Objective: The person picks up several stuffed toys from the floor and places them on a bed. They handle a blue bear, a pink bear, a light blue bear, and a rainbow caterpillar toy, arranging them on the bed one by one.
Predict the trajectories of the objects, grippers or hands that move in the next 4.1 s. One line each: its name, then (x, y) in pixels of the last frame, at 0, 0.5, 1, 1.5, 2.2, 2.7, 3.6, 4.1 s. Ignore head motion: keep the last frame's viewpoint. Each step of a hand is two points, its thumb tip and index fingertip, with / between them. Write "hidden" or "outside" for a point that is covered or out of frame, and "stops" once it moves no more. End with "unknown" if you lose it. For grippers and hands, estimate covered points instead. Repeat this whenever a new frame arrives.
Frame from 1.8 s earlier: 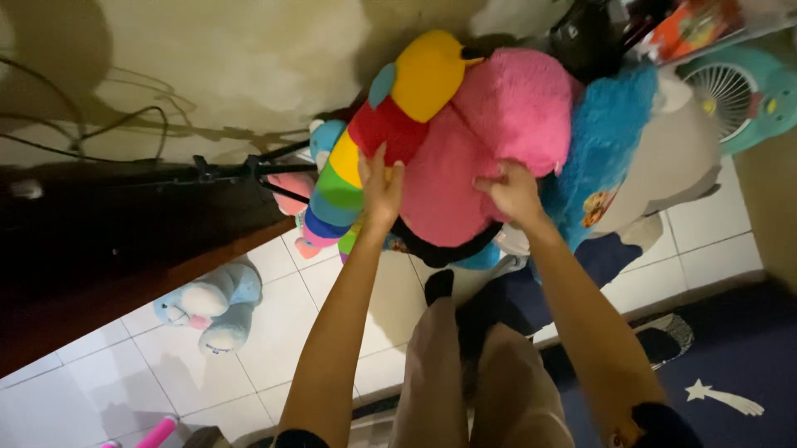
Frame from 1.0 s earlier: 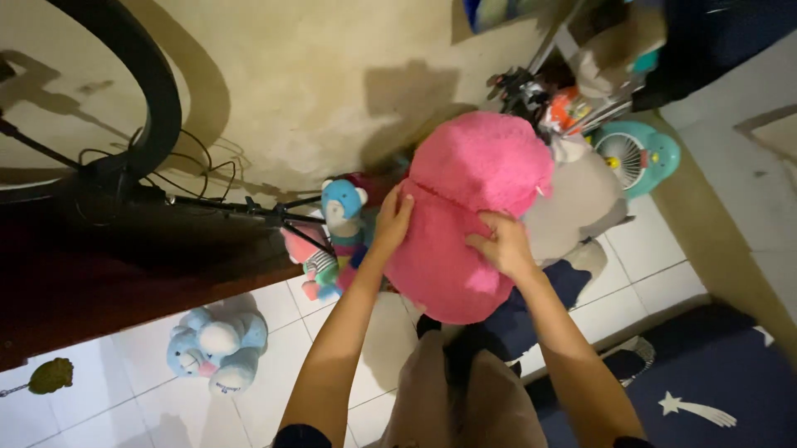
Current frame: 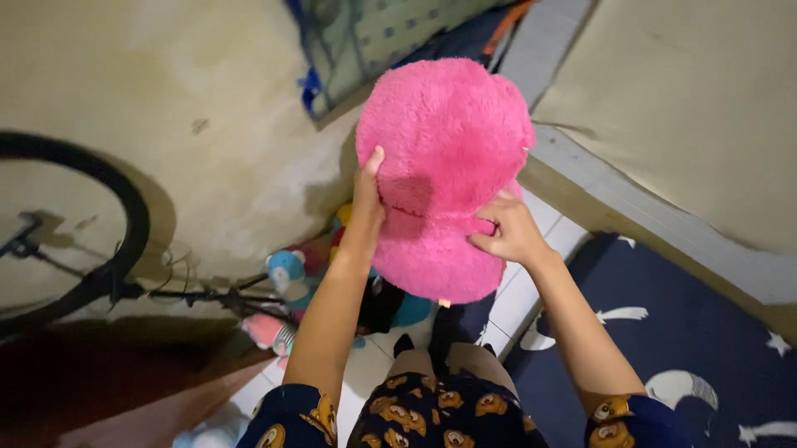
pink plush bear: (442, 177) (599, 146) outside outside outside outside outside outside
left hand: (384, 142)/(379, 137) (543, 107)/(532, 104) (753, 132)/(741, 127) outside outside outside outside outside
right hand: (467, 236)/(481, 230) (646, 211)/(651, 201) outside outside outside outside outside outside

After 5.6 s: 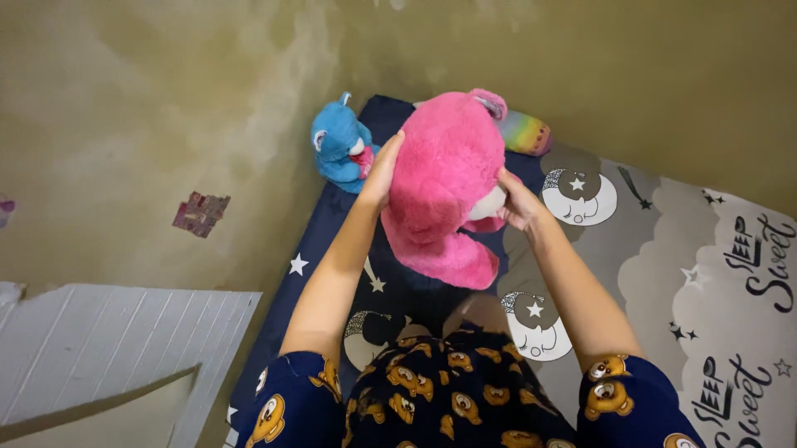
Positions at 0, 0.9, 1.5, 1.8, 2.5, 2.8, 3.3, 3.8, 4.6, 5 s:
pink plush bear: (445, 184) (496, 98) (482, 81) (452, 60) (389, 19) (378, 19) (370, 51) (374, 82) (372, 91) (372, 89)
left hand: (413, 128)/(418, 126) (494, 5)/(484, 14) (469, 1)/(459, 7) (418, 3)/(414, 12) outside outside (340, 25)/(331, 32) (351, 56)/(340, 67) (358, 81)/(345, 88) (359, 86)/(352, 86)
right hand: (497, 166)/(485, 175) (548, 7)/(527, 45) outside/(506, 12) outside outside outside outside/(373, 10) (382, 36)/(378, 49) (376, 38)/(378, 54) (362, 29)/(375, 46)

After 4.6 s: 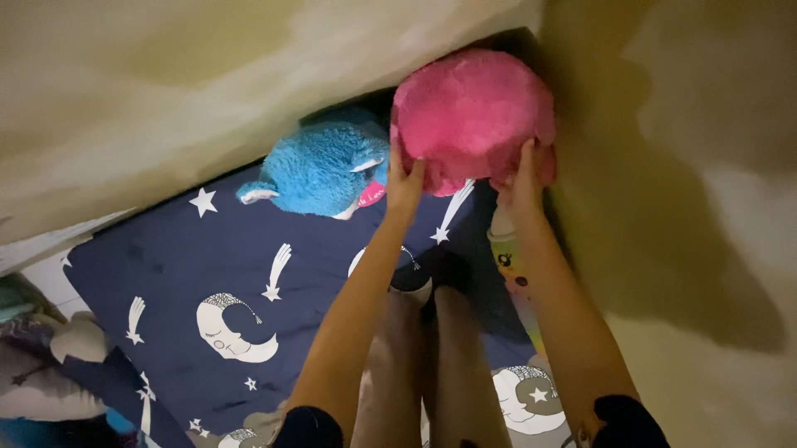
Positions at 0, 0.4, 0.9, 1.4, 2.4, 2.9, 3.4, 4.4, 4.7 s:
pink plush bear: (473, 121) (479, 115) (477, 115) (477, 119) (472, 140) (462, 176) stops
left hand: (422, 158)/(396, 134) (426, 151)/(420, 131) (431, 152)/(413, 130) (417, 161)/(391, 143) (393, 199)/(371, 170) (356, 260)/(321, 213) outside/(155, 374) outside outside
right hand: (535, 135)/(510, 150) (523, 106)/(525, 127) (521, 115)/(518, 132) (535, 120)/(555, 122) (578, 199)/(630, 155) (618, 366)/(766, 256) outside unknown

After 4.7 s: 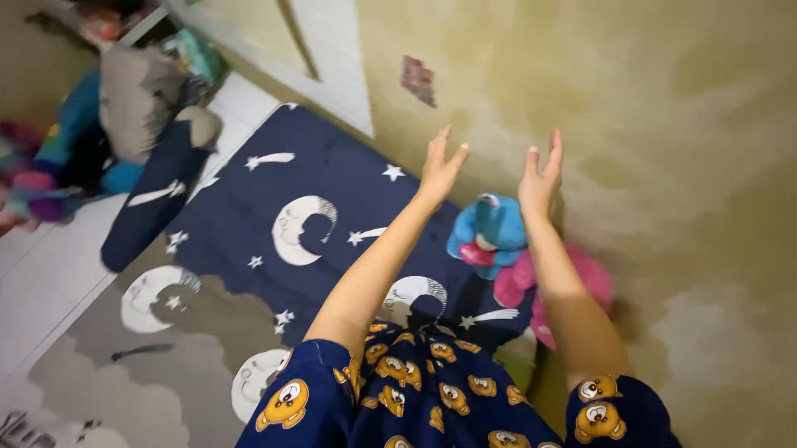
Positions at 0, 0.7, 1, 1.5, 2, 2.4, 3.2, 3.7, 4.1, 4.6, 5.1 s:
left hand: (468, 147)/(452, 127) (275, 100)/(263, 83) (200, 101)/(186, 87) (132, 117)/(115, 110) (97, 112)/(78, 110) (91, 126)/(68, 127) outside outside outside outside outside
right hand: (534, 151)/(559, 130) (338, 87)/(349, 61) (273, 84)/(277, 58) (201, 83)/(197, 55) (145, 59)/(137, 35) (142, 68)/(125, 42) outside outside outside outside outside

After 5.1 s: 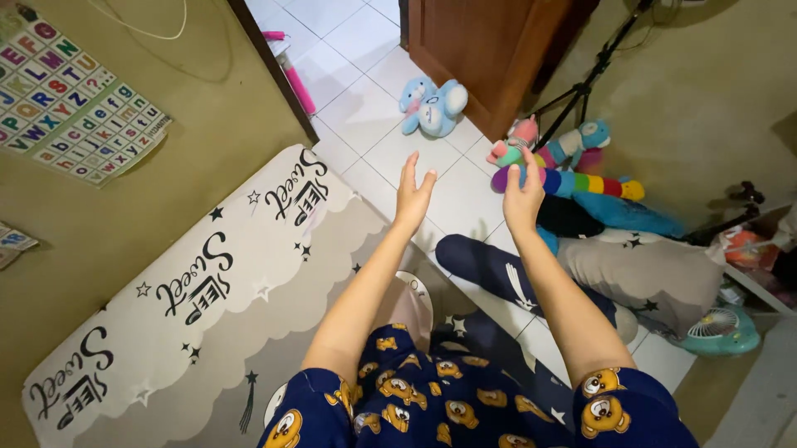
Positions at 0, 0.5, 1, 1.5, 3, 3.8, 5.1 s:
left hand: (434, 172)/(417, 152) (395, 91)/(383, 76) (347, 31)/(340, 20) (349, 17)/(342, 8) outside outside (418, 32)/(410, 39)
right hand: (515, 167)/(526, 146) (460, 92)/(469, 73) (420, 36)/(429, 19) (420, 18)/(427, 0) outside outside (449, 41)/(453, 39)

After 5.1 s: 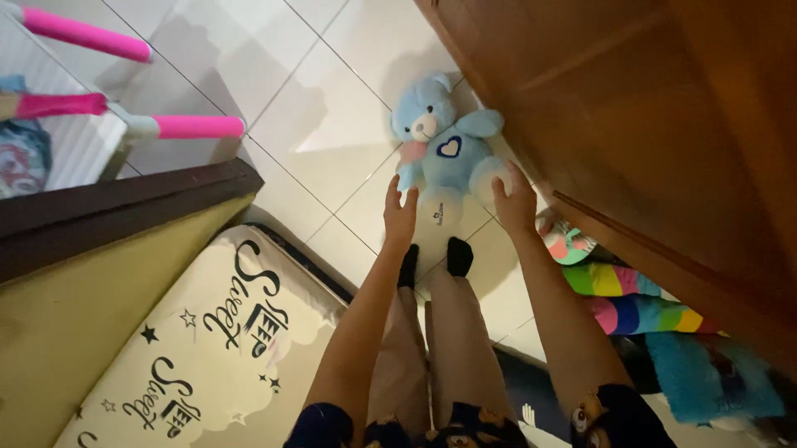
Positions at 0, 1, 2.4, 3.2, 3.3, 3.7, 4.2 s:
light blue teddy bear: (448, 149) (452, 154) (381, 162) (276, 159) (244, 159) (104, 161) (21, 187)
left hand: (414, 187)/(396, 176) (414, 176)/(400, 173) (328, 183)/(331, 194) outside/(109, 185) outside/(67, 192) outside outside
right hand: (496, 178)/(506, 161) (473, 188)/(492, 164) (434, 245)/(429, 210) outside outside outside unknown

